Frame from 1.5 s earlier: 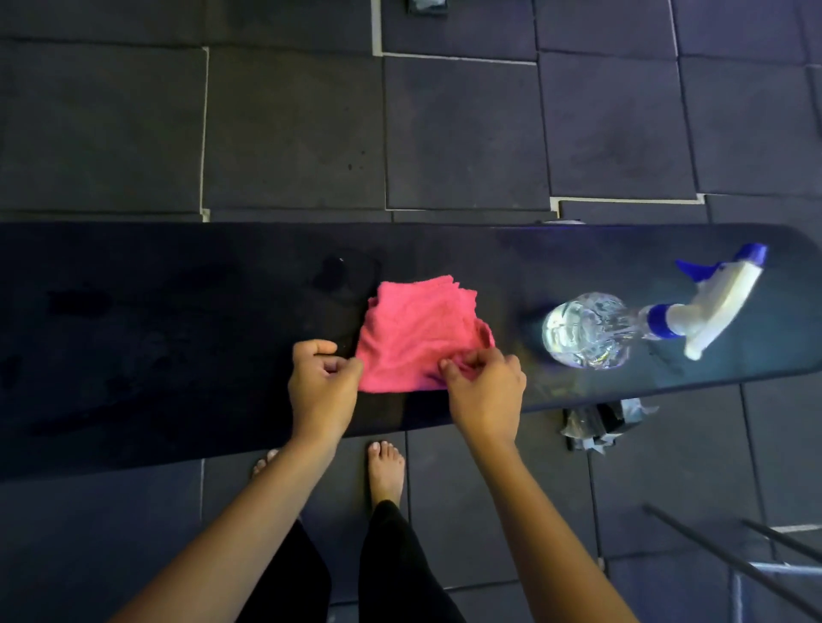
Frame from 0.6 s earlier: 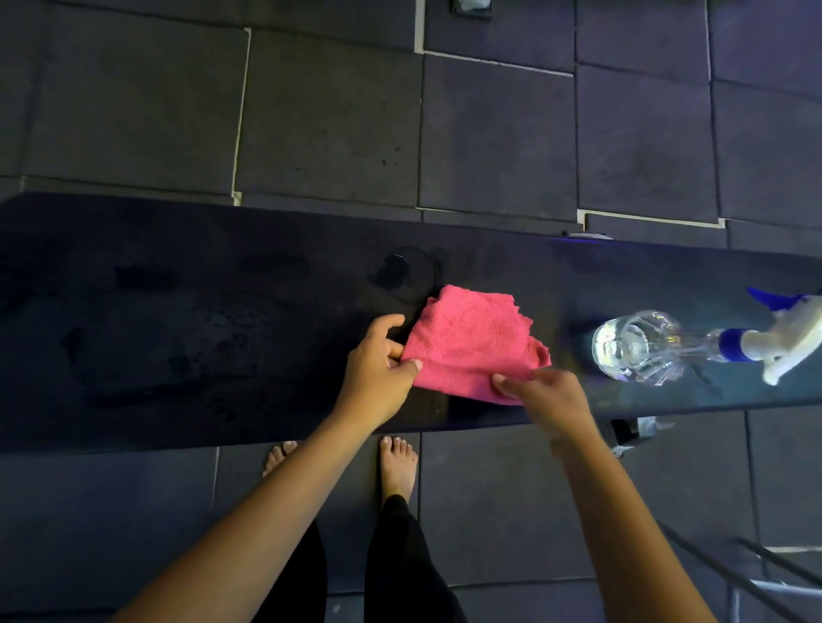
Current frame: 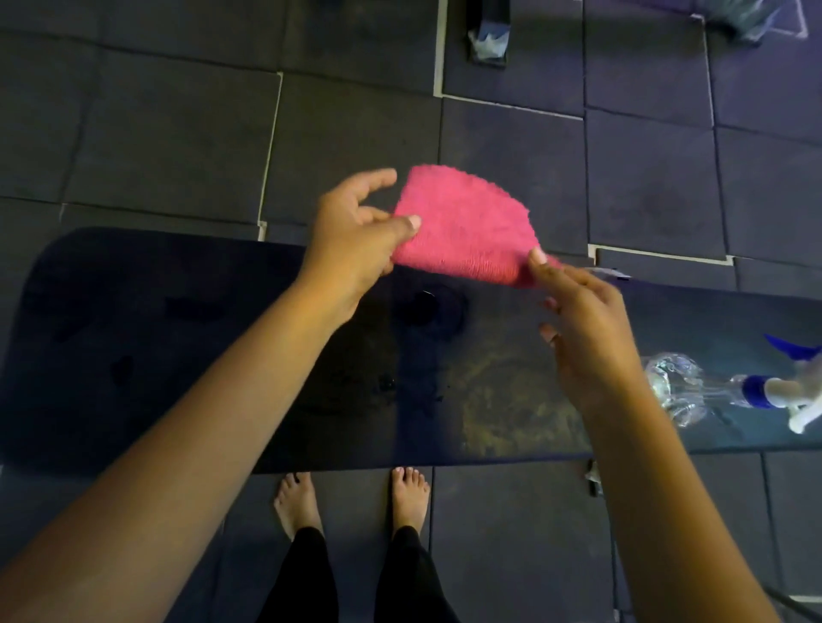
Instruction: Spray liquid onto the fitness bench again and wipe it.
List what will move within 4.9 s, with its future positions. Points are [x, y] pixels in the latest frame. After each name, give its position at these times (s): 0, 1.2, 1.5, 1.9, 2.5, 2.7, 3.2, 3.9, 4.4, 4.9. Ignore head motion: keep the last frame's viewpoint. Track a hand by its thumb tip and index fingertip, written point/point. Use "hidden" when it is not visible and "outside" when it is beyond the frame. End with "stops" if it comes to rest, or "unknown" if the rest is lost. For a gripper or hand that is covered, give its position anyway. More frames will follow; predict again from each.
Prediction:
pink cloth towel: [462, 226] [463, 284] [435, 303] [279, 289] [115, 260] [84, 278] [79, 417] [178, 334] [170, 322] [284, 350]
left hand: [412, 221]/[396, 176] [269, 370]/[257, 331] [219, 361]/[203, 323] [85, 383]/[73, 347] outside outside outside [46, 433]/[60, 394] [91, 429]/[89, 394] [192, 428]/[181, 389]
right hand: [533, 248]/[533, 265] [425, 279]/[443, 242] [392, 284]/[432, 257] [228, 275]/[265, 239] [59, 281]/[65, 231] [38, 317]/[23, 270] [65, 481]/[26, 459] [173, 265]/[170, 299] [139, 363]/[124, 316] [263, 377]/[258, 333]

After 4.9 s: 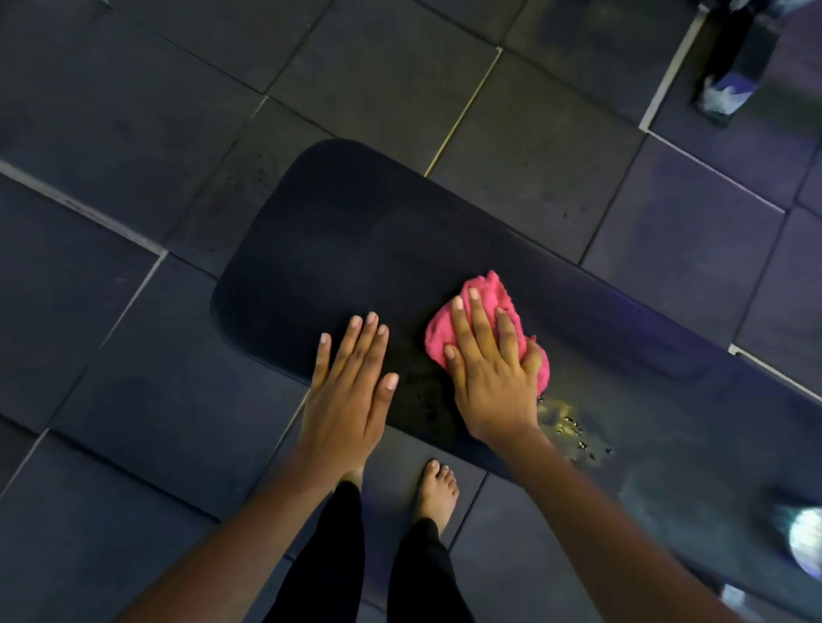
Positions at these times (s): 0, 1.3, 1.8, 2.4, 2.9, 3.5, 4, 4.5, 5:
pink cloth towel: [485, 334] [480, 395] [479, 440] [749, 479] [656, 531] [658, 485] [675, 487] [538, 417] [461, 413]
left hand: [389, 371]/[381, 327] [383, 383]/[384, 341] [434, 457]/[435, 402] [567, 503]/[568, 448] [564, 494]/[567, 441] [562, 492]/[567, 441] [502, 458]/[502, 404] [370, 424]/[364, 370] [306, 383]/[300, 337]
right hand: [456, 351]/[463, 306] [445, 402]/[461, 370] [456, 481]/[452, 426] [729, 483]/[755, 454] [633, 550]/[637, 513] [615, 506]/[617, 466] [639, 485]/[652, 461] [521, 442]/[524, 395] [423, 454]/[443, 396]

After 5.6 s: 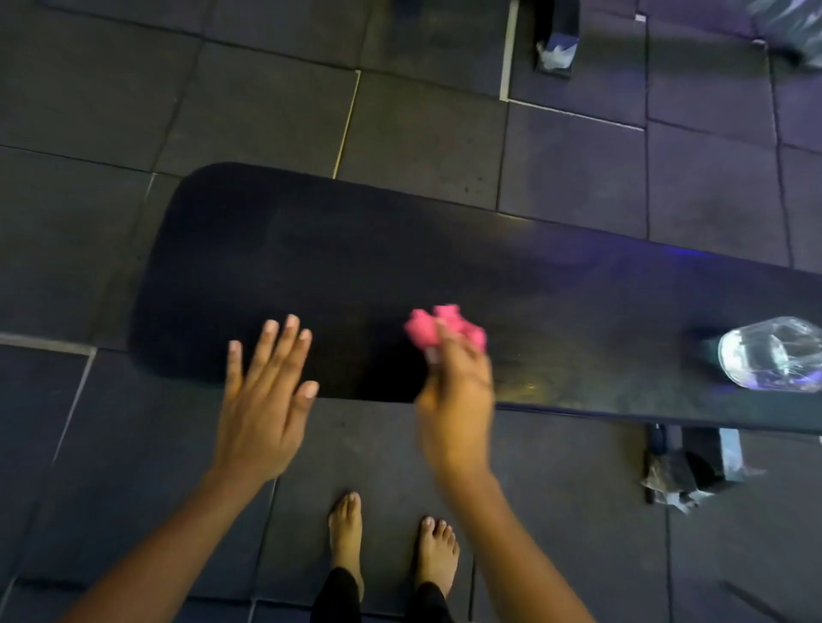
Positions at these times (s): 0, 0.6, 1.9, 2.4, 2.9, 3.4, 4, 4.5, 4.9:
pink cloth towel: [446, 333] [410, 372] [174, 265] [350, 236] [485, 371] [539, 421] [561, 354] [510, 354] [513, 332]
left hand: [309, 375]/[303, 330] [348, 380]/[333, 342] [184, 374]/[177, 339] [294, 339]/[287, 305] [404, 355]/[399, 318] [506, 395]/[497, 358] [489, 377]/[473, 338] [465, 349]/[457, 322] [438, 352]/[432, 321]
right hand: [441, 357]/[425, 314] [389, 416]/[383, 369] [205, 270]/[152, 248] [362, 253]/[334, 222] [516, 393]/[474, 369] [553, 455]/[526, 413] [571, 361]/[569, 326] [527, 350]/[517, 325] [496, 338]/[483, 310]

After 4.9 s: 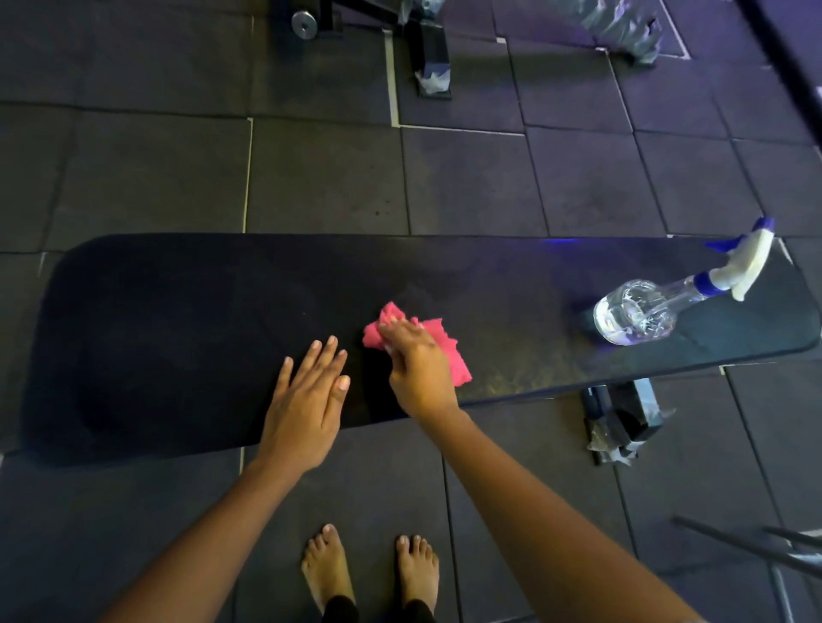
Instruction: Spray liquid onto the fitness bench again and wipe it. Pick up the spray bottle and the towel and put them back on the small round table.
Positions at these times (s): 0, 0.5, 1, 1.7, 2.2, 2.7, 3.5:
pink cloth towel: [416, 342] [416, 333] [471, 409] [682, 414] [735, 446] outside hidden
clear spray bottle with white and blue nozzle: [668, 299] [668, 299] [668, 299] [668, 299] [669, 296] outside outside
left hand: [345, 377]/[341, 348] [342, 379]/[342, 347] [455, 393]/[451, 379] [683, 380]/[665, 371] [724, 298]/[707, 274] outside unknown
right hand: [401, 351]/[386, 328] [408, 337]/[393, 310] [470, 401]/[454, 379] [673, 423]/[670, 387] [746, 431]/[732, 433] outside unknown

